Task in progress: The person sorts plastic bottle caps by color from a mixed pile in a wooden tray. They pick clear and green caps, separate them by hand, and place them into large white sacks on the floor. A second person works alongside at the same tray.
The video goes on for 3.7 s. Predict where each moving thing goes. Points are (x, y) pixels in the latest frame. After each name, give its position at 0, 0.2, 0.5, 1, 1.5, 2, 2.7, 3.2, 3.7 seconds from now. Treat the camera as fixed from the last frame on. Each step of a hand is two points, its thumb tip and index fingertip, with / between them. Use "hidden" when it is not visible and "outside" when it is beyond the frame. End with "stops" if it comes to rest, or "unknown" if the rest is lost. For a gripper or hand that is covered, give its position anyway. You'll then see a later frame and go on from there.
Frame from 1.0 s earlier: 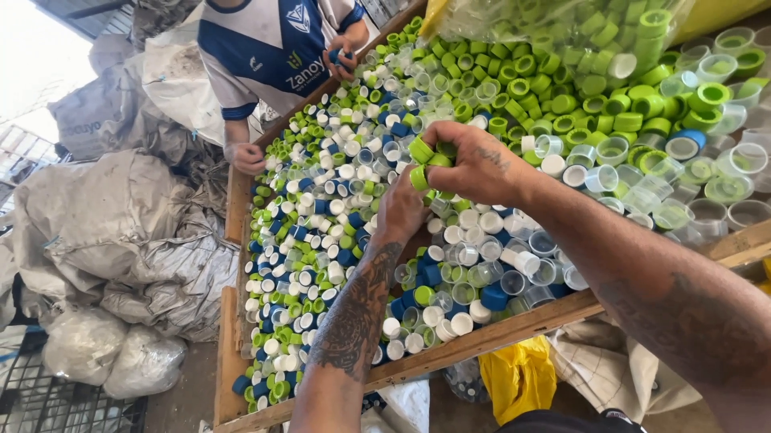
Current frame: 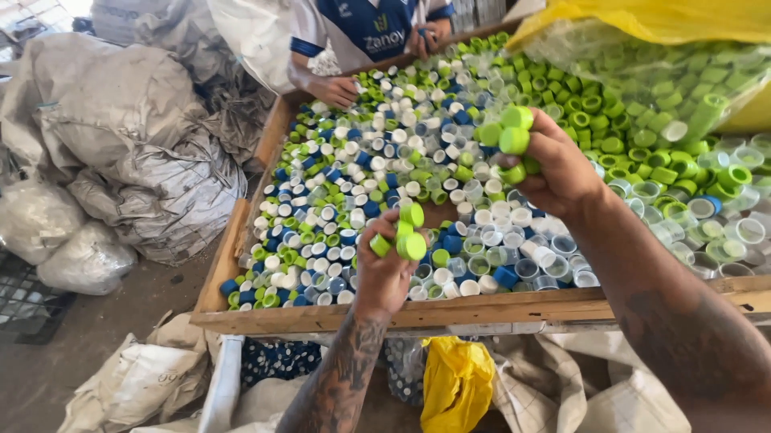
bunch of green bottle caps: (511, 141) (510, 216) (560, 385) outside outside outside outside outside outside
bunch of green bottle caps: (402, 233) (381, 307) (398, 405) outside outside outside outside outside outside
left hand: (410, 241)/(391, 244) (385, 318)/(372, 313) (399, 428)/(400, 398) outside outside outside outside outside outside
right hand: (510, 137)/(517, 126) (530, 212)/(518, 194) (596, 380)/(569, 375) outside outside outside outside outside outside

